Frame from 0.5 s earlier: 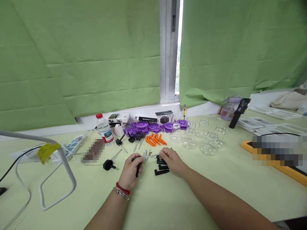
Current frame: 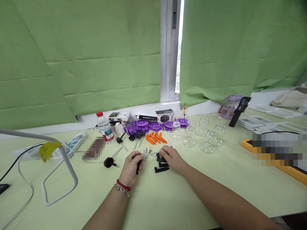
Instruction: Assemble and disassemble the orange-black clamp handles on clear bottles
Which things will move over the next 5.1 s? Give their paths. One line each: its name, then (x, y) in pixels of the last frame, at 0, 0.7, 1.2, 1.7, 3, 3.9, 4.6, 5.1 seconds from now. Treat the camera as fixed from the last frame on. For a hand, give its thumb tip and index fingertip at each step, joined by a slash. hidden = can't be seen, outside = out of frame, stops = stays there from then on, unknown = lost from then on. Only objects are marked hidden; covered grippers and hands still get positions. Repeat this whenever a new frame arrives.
black clamp handle with metal rod: (141, 160) (141, 160) (136, 156) (112, 159) (99, 165) stops
black clamp handle with metal rod: (120, 141) (120, 141) (120, 141) (120, 141) (120, 136) (123, 150) (129, 154) (134, 154)
left hand: (144, 154)/(142, 156) (144, 155)/(143, 157) (141, 155)/(138, 154) (115, 159)/(112, 160) (117, 140)/(118, 136) (131, 152)/(125, 145) (131, 152)/(130, 149) (138, 156)/(136, 149)
right hand: (161, 151)/(161, 156) (160, 152)/(163, 158) (164, 146)/(163, 153) (171, 141)/(170, 147) (167, 145)/(168, 151) (152, 150)/(151, 151) (167, 139)/(166, 141) (169, 146)/(169, 147)

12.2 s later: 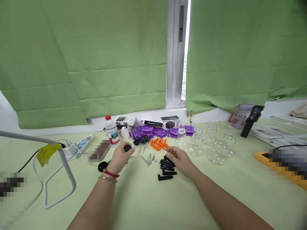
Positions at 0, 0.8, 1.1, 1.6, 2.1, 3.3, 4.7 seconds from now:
black clamp handle with metal rod: (128, 148) (118, 151) (115, 154) stops
black clamp handle with metal rod: hidden hidden hidden (142, 143) (155, 175) (133, 158) (143, 163)
left hand: (135, 148)/(132, 147) (120, 152)/(117, 152) (137, 146)/(140, 143) (143, 142)/(144, 145) (168, 157)/(171, 163) (136, 150)/(135, 156) (146, 155)/(145, 163)
right hand: (167, 153)/(167, 152) (176, 147)/(175, 148) (175, 148)/(175, 149) (174, 149)/(174, 151) (161, 170)/(158, 160) (156, 156)/(152, 156) (163, 160)/(165, 160)

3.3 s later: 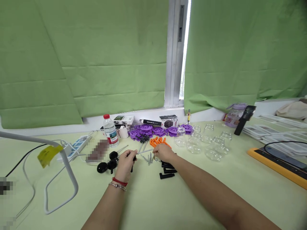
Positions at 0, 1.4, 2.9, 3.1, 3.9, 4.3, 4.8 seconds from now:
black clamp handle with metal rod: (135, 157) (145, 162) stops
left hand: (138, 150)/(136, 156) (148, 154)/(147, 162) stops
right hand: (156, 154)/(153, 155) (166, 158)/(167, 158) (165, 157)/(167, 161) (166, 156)/(168, 162) (166, 155)/(169, 162) (166, 158)/(166, 158) (165, 155)/(168, 162)

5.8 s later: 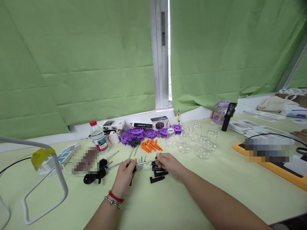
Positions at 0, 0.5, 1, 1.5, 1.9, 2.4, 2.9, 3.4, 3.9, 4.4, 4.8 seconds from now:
right hand: (156, 153)/(157, 164) (154, 160)/(155, 160) (155, 159)/(155, 158) (155, 160)/(156, 160) (156, 159)/(156, 163) (155, 158)/(158, 166) (155, 157)/(158, 164) (155, 161)/(156, 161) (156, 161)/(156, 160) (156, 159)/(155, 160) (156, 160)/(157, 162)

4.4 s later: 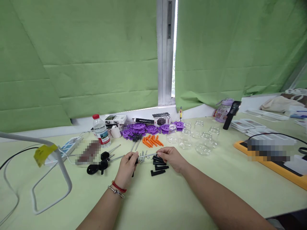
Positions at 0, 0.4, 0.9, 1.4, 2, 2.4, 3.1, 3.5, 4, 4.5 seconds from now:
right hand: (158, 154)/(157, 154) (157, 154)/(159, 156) (157, 154)/(161, 159) (156, 154)/(160, 158) (157, 156)/(158, 154) (157, 156)/(158, 154) (157, 155)/(157, 155) (157, 155)/(157, 157) (156, 154)/(159, 161) (156, 155)/(160, 160)

